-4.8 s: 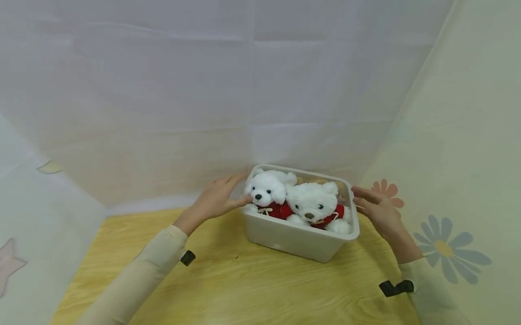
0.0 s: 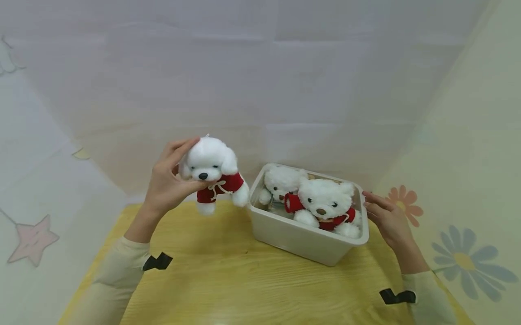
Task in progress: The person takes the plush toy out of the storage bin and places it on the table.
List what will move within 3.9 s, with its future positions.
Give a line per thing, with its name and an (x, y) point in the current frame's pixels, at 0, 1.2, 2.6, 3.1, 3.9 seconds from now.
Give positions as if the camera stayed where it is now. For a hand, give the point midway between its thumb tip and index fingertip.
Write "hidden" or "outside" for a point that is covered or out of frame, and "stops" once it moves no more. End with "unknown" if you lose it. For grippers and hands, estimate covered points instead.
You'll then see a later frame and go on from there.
white plush dog in red sweater: (215, 173) (133, 202) (129, 211) (123, 214) (123, 214)
left hand: (209, 162) (131, 202) (134, 205) (147, 226) (211, 228)

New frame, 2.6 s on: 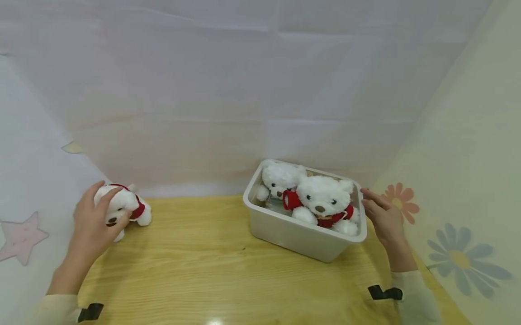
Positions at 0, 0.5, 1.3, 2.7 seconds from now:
left hand: (128, 202) (141, 224) (208, 226) (327, 198)

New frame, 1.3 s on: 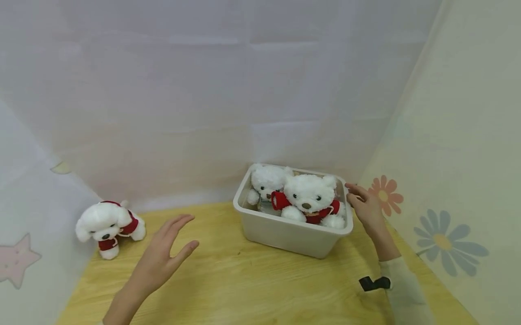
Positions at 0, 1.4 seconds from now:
left hand: (199, 231) (313, 195)

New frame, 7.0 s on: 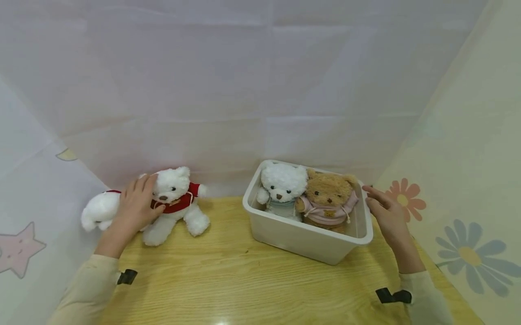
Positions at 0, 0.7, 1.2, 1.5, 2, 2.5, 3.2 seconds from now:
left hand: (163, 191) (207, 201) (241, 203) (256, 199) (280, 191) (288, 185) (294, 184)

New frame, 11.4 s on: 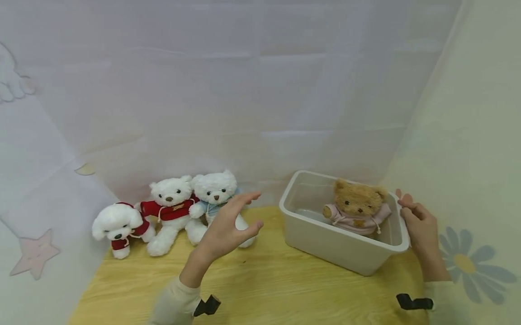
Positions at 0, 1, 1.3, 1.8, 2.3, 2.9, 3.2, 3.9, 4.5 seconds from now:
brown teddy bear in pink sweater: (358, 208) (358, 208) (358, 208) (358, 208) (361, 210) (364, 210) (363, 210) (368, 207) (368, 198)
left hand: (267, 210) (316, 217) (333, 201) (347, 190) (363, 193) (371, 201) (371, 201) (373, 198) (375, 189)

